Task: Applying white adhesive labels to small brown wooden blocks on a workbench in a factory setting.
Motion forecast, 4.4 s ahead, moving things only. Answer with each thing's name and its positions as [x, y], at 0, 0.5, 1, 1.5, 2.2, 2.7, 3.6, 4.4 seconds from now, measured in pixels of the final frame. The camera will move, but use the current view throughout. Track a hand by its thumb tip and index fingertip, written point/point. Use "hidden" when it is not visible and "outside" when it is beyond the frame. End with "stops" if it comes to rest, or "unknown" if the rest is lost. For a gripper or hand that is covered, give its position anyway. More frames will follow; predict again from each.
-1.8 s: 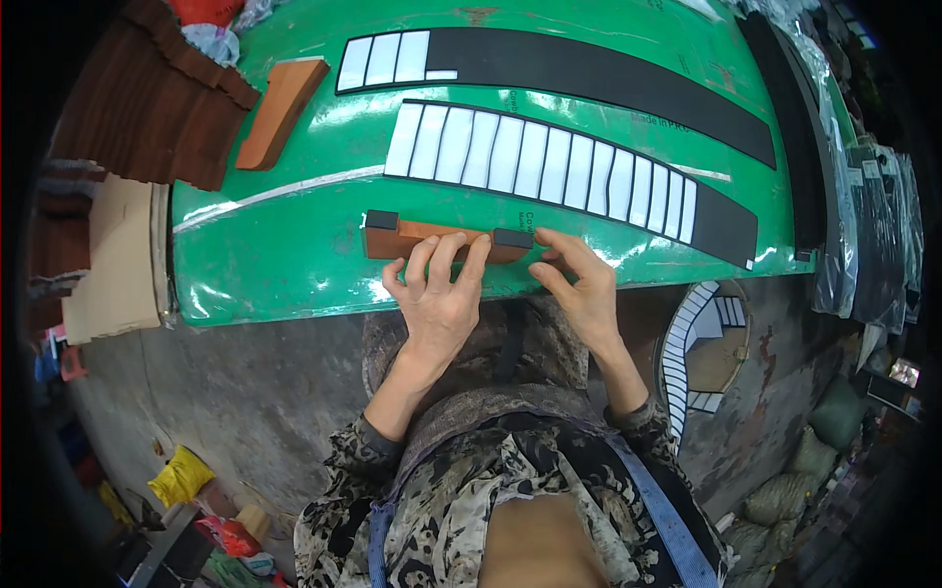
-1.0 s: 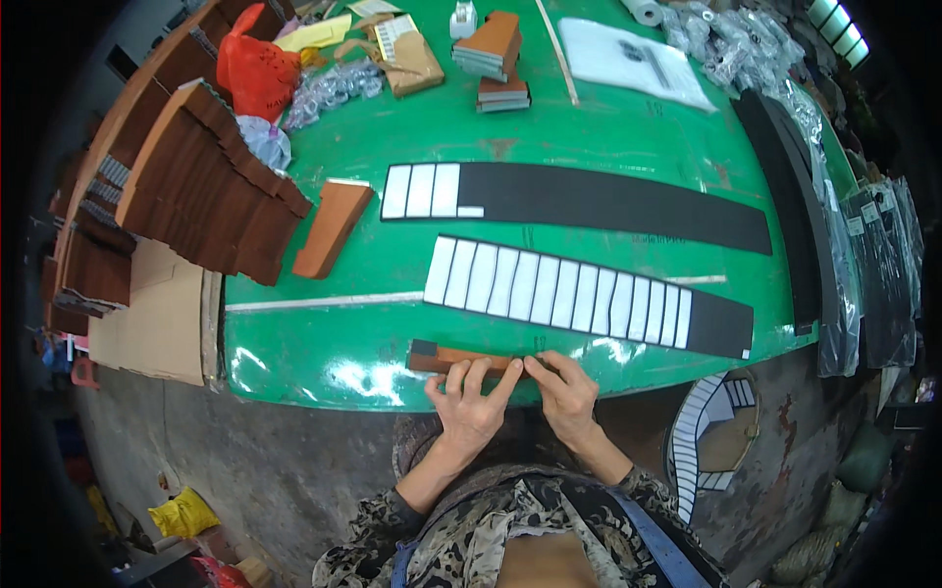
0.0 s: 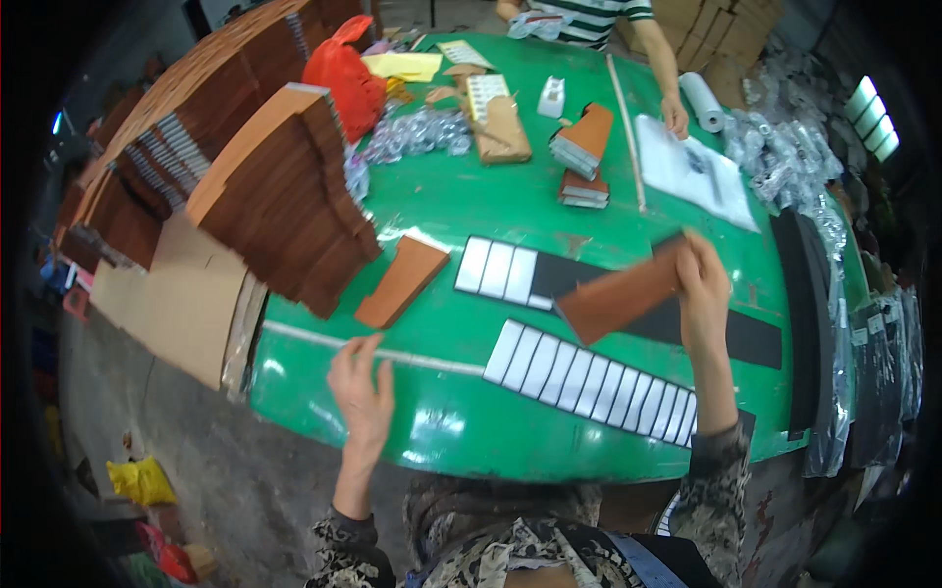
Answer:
brown wooden block: [626, 293] [608, 149] [594, 133] stops
brown wooden block: [403, 279] [403, 279] [407, 285] [548, 443] [534, 521] [499, 436] [509, 439] [509, 439]
black foam pad strip with many white slots: [614, 391] [614, 391] [614, 391] [614, 391] [614, 391] [614, 391] [643, 379] [651, 383]
left hand: [388, 367]/[374, 337] [383, 348]/[352, 315] [404, 347]/[381, 319] [490, 452]/[486, 435] [526, 507]/[548, 472] [457, 437]/[448, 418] [699, 440]/[690, 435] [692, 437]/[691, 436]
right hand: [683, 252]/[676, 236] [615, 102]/[614, 112] [619, 165]/[613, 152] [588, 449]/[591, 428] [550, 476]/[548, 442] [697, 449]/[708, 423] [721, 429]/[724, 415] [703, 442]/[709, 429]

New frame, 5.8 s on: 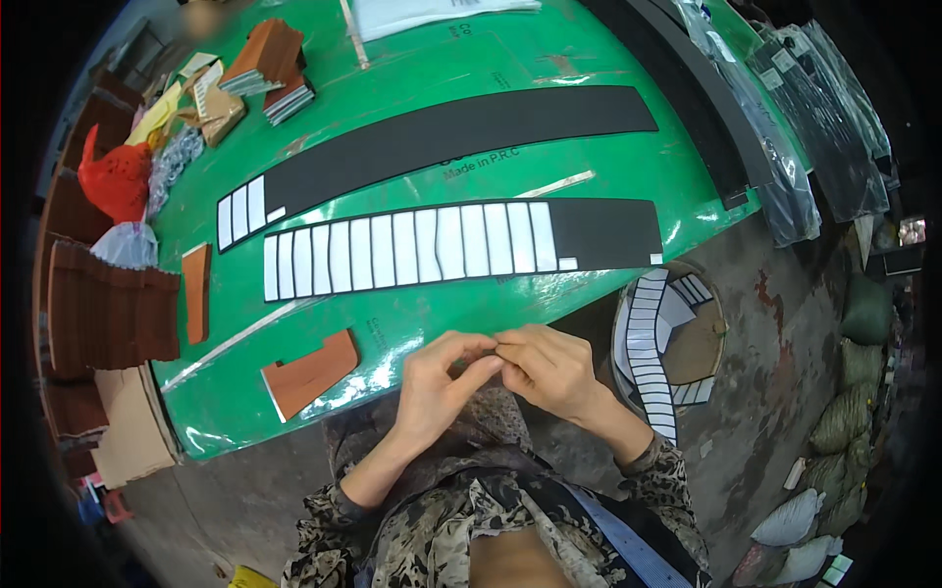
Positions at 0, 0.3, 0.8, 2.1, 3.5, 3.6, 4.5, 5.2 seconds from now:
brown wooden block: [311, 375] [311, 375] [311, 375] [287, 381] [290, 382] [291, 382] [307, 358] [318, 361]
small black foam pad: [496, 350] [455, 390] [384, 422] [282, 382] [277, 389] [278, 389] [278, 379] [281, 390]
left hand: [492, 359]/[489, 340] [448, 403]/[444, 386] [384, 438]/[368, 422] [291, 393]/[270, 381] [292, 391]/[274, 380] [293, 392]/[275, 381] [278, 389]/[265, 373] [285, 395]/[280, 388]
right hand: [507, 354]/[508, 346] [466, 401]/[459, 382] [404, 429]/[382, 409] [297, 389]/[274, 371] [294, 391]/[269, 381] [294, 391]/[270, 381] [292, 381]/[274, 363] [311, 392]/[274, 389]

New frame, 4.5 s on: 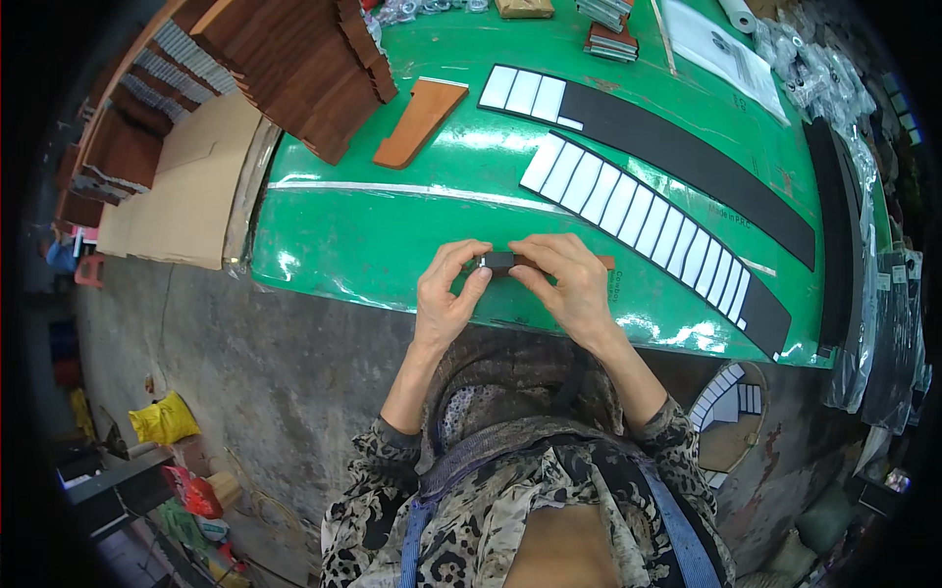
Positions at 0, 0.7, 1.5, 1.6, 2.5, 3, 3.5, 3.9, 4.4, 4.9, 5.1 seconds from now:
brown wooden block: [545, 263] [547, 270] [532, 266] [552, 265] [535, 286] [536, 283] [534, 269] [541, 278] stops
small black foam pad: [499, 262] [488, 273] [471, 265] [472, 268] [485, 291] [489, 288] [480, 268] [482, 281] [489, 285] stops
small black foam pad: hidden hidden hidden hidden hidden [571, 120] [641, 188] [629, 276] [598, 275] stops
left hand: [487, 271]/[484, 246] [487, 281]/[483, 270] [466, 265]/[467, 246] [532, 284]/[548, 268] [568, 308]/[585, 288] [569, 308]/[592, 280] [568, 288]/[578, 268] [563, 293]/[571, 282] [570, 293]/[576, 276] [570, 291]/[578, 274] unknown
right hand: [517, 273]/[517, 245] [519, 295]/[494, 268] [576, 284]/[587, 249] [583, 281]/[595, 251] [570, 134]/[578, 127] [580, 118]/[578, 120] [647, 187]/[633, 182] [635, 286]/[628, 267] [616, 287]/[610, 263] stops

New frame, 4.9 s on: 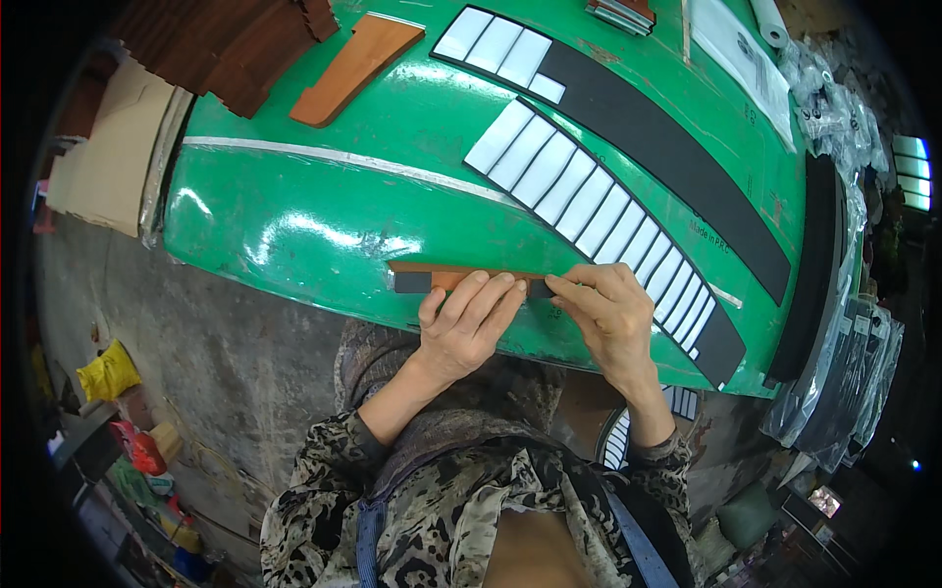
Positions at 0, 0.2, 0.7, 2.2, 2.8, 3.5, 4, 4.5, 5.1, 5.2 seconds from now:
brown wooden block: [471, 278] [471, 278] [470, 280] [484, 295] [482, 287] outside outside outside stops
brown wooden block: hidden hidden hidden hidden hidden hidden hidden hidden [410, 9] [479, 240]
small black foam pad: [412, 282] [411, 283] [409, 284] [404, 258] [404, 253] hidden hidden hidden hidden hidden
right hand: [560, 304]/[556, 280] [559, 307]/[555, 283] [556, 305]/[552, 281] [550, 307]/[547, 271] [529, 300]/[546, 272] [545, 296]/[543, 282] [543, 290]/[537, 280] [552, 289]/[548, 288] [606, 295]/[587, 289] [604, 300]/[596, 270]

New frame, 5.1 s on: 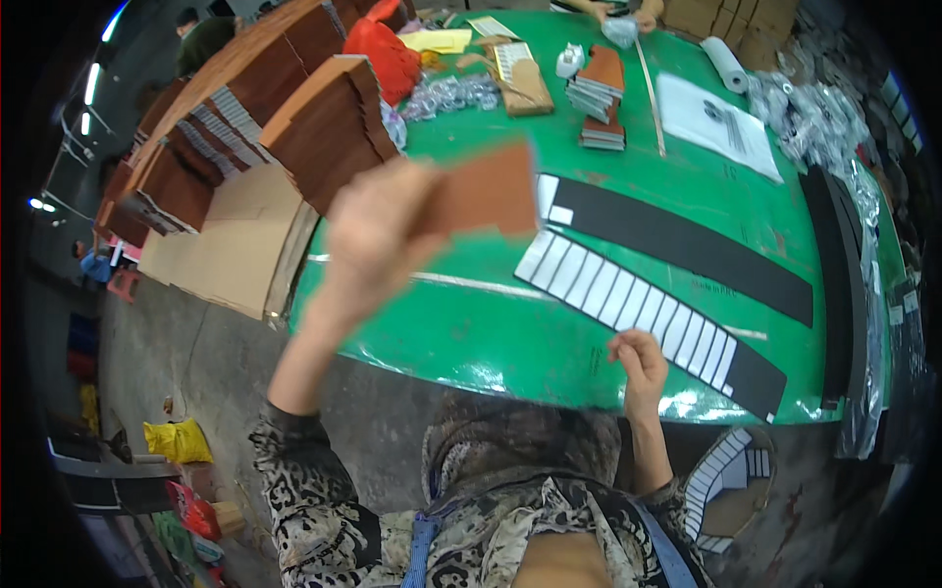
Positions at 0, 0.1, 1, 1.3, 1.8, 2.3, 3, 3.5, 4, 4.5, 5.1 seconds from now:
brown wooden block: [468, 196] [522, 309] [537, 341] stops
small black foam pad: hidden hidden hidden hidden hidden [582, 190] [564, 282] [549, 348] [539, 362] [579, 358] [601, 341]
left hand: [435, 242]/[432, 169] [498, 338]/[509, 280] [547, 259]/[550, 230] [558, 255]/[555, 230] [555, 255]/[554, 230] [557, 254]/[558, 228] [560, 296]/[556, 279] [536, 358]/[536, 337] [528, 371]/[530, 350] [509, 371]/[510, 342] [478, 368]/[460, 347]
right hand: [624, 348]/[612, 347] [618, 346]/[610, 328] [595, 243]/[595, 236] [570, 225]/[571, 209] [577, 219]/[575, 216] [585, 195]/[585, 195] [578, 297]/[580, 288] [558, 357]/[563, 339] [548, 370]/[551, 351] [576, 373]/[581, 357] [598, 350]/[594, 338]

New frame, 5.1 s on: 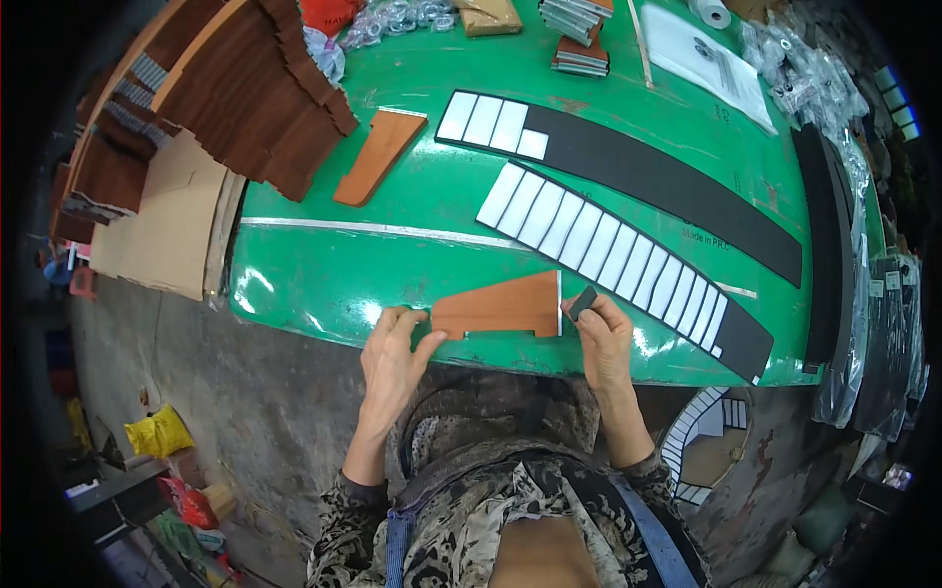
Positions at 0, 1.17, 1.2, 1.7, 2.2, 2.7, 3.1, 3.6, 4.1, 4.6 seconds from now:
brown wooden block: [499, 306] [499, 317] [498, 317] [437, 308] [482, 320] [509, 309] [506, 311] [513, 319] stops
small black foam pad: [581, 304] [603, 306] [595, 306] [562, 317] [550, 333] [596, 312] [589, 318] [582, 322] [572, 326] [569, 327]
left hand: [438, 338]/[415, 314] [441, 325]/[433, 300] [442, 325]/[433, 300] [438, 379]/[404, 369] [428, 310]/[410, 284] [459, 318]/[454, 285] [528, 353]/[530, 322] [527, 350]/[541, 316] [526, 351]/[544, 321] [524, 351]/[547, 322]
right hand: [578, 316]/[573, 300] [596, 322]/[596, 300] [590, 322]/[591, 300] [564, 330]/[553, 312] [552, 342]/[543, 336] [593, 325]/[585, 311] [586, 332]/[581, 311] [588, 338]/[588, 313] [584, 341]/[580, 318] [583, 341]/[578, 318]

